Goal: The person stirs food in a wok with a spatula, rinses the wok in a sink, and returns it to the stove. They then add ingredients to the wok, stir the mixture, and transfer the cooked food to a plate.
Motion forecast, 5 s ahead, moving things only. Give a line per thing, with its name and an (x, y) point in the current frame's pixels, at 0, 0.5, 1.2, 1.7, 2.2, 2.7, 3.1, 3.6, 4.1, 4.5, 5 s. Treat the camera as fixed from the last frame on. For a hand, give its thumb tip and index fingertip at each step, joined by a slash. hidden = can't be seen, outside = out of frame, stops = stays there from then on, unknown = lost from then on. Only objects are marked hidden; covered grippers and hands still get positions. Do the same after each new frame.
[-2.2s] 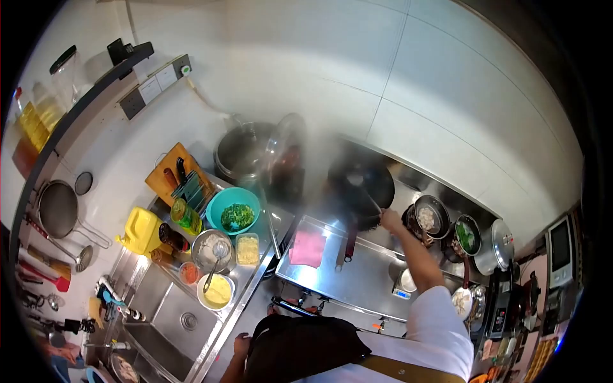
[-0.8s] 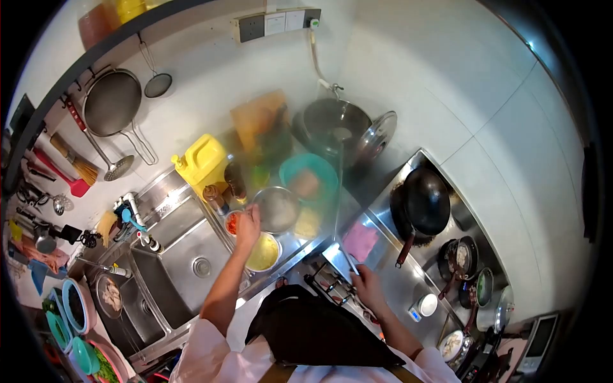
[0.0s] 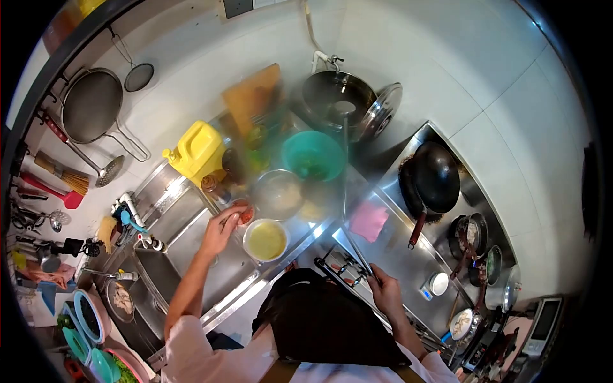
long metal wok spatula: (357, 252) (357, 248) (354, 251) (360, 252) (354, 251) (361, 260) (357, 255) (355, 255) (354, 249) (351, 239) (459, 242)
small metal ladle: (251, 208) (244, 215) (253, 217) (263, 205) (268, 201) (273, 202) (278, 202) (279, 204) (244, 198) (301, 179) (453, 184)
left hand: (238, 215)/(243, 211) (217, 232)/(228, 227) (236, 230)/(245, 226) (254, 212)/(257, 216) (265, 209)/(264, 207) (270, 208)/(271, 208) (281, 214)/(279, 212) (273, 207)/(277, 207) (222, 199)/(232, 199) (275, 179)/(284, 181) (461, 188)/(455, 185)
right hand: (370, 278)/(373, 266) (368, 271)/(371, 257) (366, 271)/(368, 257) (371, 276)/(373, 264) (367, 276)/(368, 263) (374, 286)/(376, 273) (371, 283)/(373, 271) (368, 281)/(371, 270) (360, 271)/(363, 259) (364, 272)/(355, 264) (446, 270)/(454, 260)

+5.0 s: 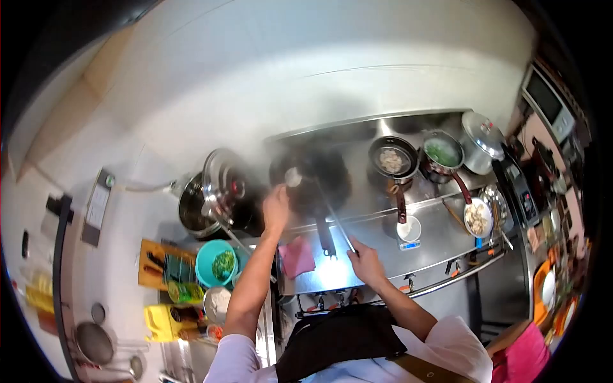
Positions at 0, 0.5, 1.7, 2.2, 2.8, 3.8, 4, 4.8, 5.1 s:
long metal wok spatula: (335, 220) (339, 203) (331, 211) (303, 202) (311, 204) (306, 203) (306, 200) (319, 196) (309, 210)
small metal ladle: (285, 186) (295, 188) (270, 188) (216, 312) (227, 317) stops
left hand: (284, 187)/(284, 187) (297, 180)/(296, 182) (240, 208)/(250, 202) (203, 336)/(207, 330) (240, 325)/(244, 324) outside outside (323, 306)/(321, 303) (330, 311)/(329, 305)
right hand: (350, 253)/(351, 235) (355, 241)/(355, 226) (340, 229)/(339, 233) (326, 211)/(326, 215) (328, 212)/(329, 216) (325, 225)/(330, 229) (325, 216)/(327, 209) (343, 202)/(345, 197) (325, 234)/(332, 236)

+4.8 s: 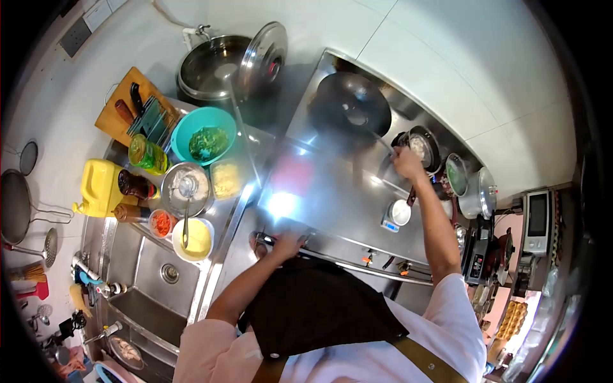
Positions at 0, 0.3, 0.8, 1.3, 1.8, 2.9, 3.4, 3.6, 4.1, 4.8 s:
long metal wok spatula: (374, 135) (358, 140) (355, 127) (356, 128) (357, 129) (358, 126) (365, 136) (370, 136) (371, 132) (380, 144)
left hand: (299, 241)/(297, 236) (299, 248)/(300, 241) (297, 248)/(297, 247) (298, 247)/(296, 246) (297, 246)/(297, 245) (296, 247)/(296, 247) (298, 248)/(298, 247) (298, 248)/(298, 247) (295, 250)/(300, 243) (292, 252)/(293, 241)
right hand: (396, 156)/(396, 153) (360, 172)/(361, 178) (355, 152)/(351, 158) (361, 156)/(357, 163) (363, 156)/(358, 160) (365, 147)/(366, 150) (377, 158)/(378, 155) (391, 162)/(393, 159) (386, 157)/(386, 154) (402, 168)/(401, 166)

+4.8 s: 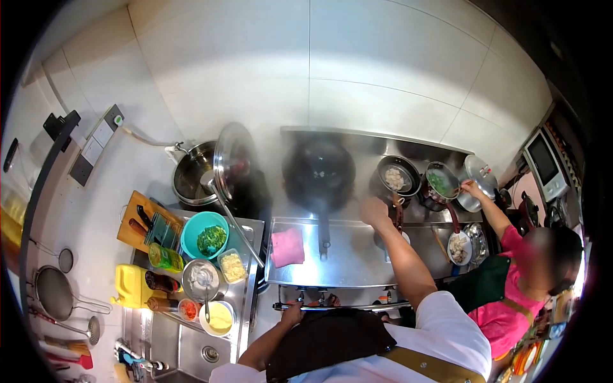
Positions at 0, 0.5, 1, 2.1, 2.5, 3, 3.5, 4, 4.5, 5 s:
long metal wok spatula: (343, 195) (341, 185) (326, 189) (331, 186) (343, 202) (339, 199) stops
small mesh strainer: (396, 179) (396, 179) (396, 179) (396, 179) (396, 179) (396, 179) (396, 178) (408, 171) (388, 161) (338, 152)
pale meat pieces: (394, 178) (394, 178) (394, 178) (394, 178) (394, 178) (394, 178) (395, 178) (407, 171) (386, 160) (326, 176)
left hand: (305, 312)/(304, 302) (290, 316)/(287, 310) (283, 319)/(279, 312) (275, 335)/(268, 331) (278, 316)/(273, 312) (311, 282)/(310, 277) (326, 276)/(326, 270) (311, 296)/(310, 291) (292, 322)/(289, 318) (287, 330)/(286, 325)
right hand: (363, 209)/(363, 207) (368, 196)/(369, 195) (329, 207)/(327, 214) (340, 206)/(343, 209) (362, 220)/(365, 218) (367, 226)/(365, 215) (398, 188)/(395, 191) (410, 202)/(410, 203) (395, 199)/(394, 200) (352, 208)/(357, 199)

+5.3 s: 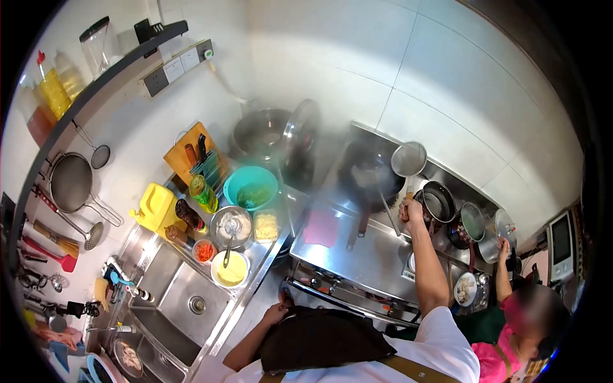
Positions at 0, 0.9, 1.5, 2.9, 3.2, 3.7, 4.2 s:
small mesh strainer: (409, 159) (223, 281) (168, 309) (141, 324) (134, 324) (54, 242) (101, 252)
left hand: (288, 311)/(287, 306) (170, 330)/(176, 331) (139, 290)/(139, 283) (162, 307)/(168, 297) (125, 284)/(130, 281) (39, 209)/(37, 212) (61, 208)/(67, 218)
right hand: (403, 200)/(401, 202) (250, 309)/(241, 293) (200, 316)/(196, 309) (151, 304)/(154, 298) (128, 286)/(119, 270) (228, 287)/(227, 273) (312, 269)/(315, 263)

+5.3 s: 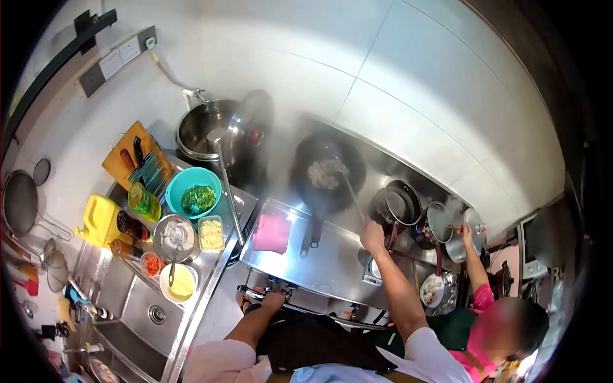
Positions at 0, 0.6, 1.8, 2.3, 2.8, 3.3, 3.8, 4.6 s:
long metal wok spatula: (353, 198) (332, 201) (336, 196) (345, 209) (363, 217) (355, 198) (358, 209) (372, 212)
pale meat pieces: (326, 173) (313, 173) (313, 174) (324, 173) (333, 181) (333, 167) (335, 178) (338, 175)
left hand: (281, 301)/(281, 296) (280, 300)/(282, 297) (279, 298)/(280, 297) (309, 239)/(312, 249) (323, 212)/(320, 215) (318, 230)/(313, 231) (316, 228)/(311, 231) (255, 273)/(257, 274)
right hand: (363, 224)/(363, 219) (349, 228)/(350, 224) (349, 225)/(352, 219) (353, 238)/(355, 229) (373, 253)/(373, 244) (357, 222)/(357, 219) (362, 239)/(361, 234) (388, 235)/(387, 233)

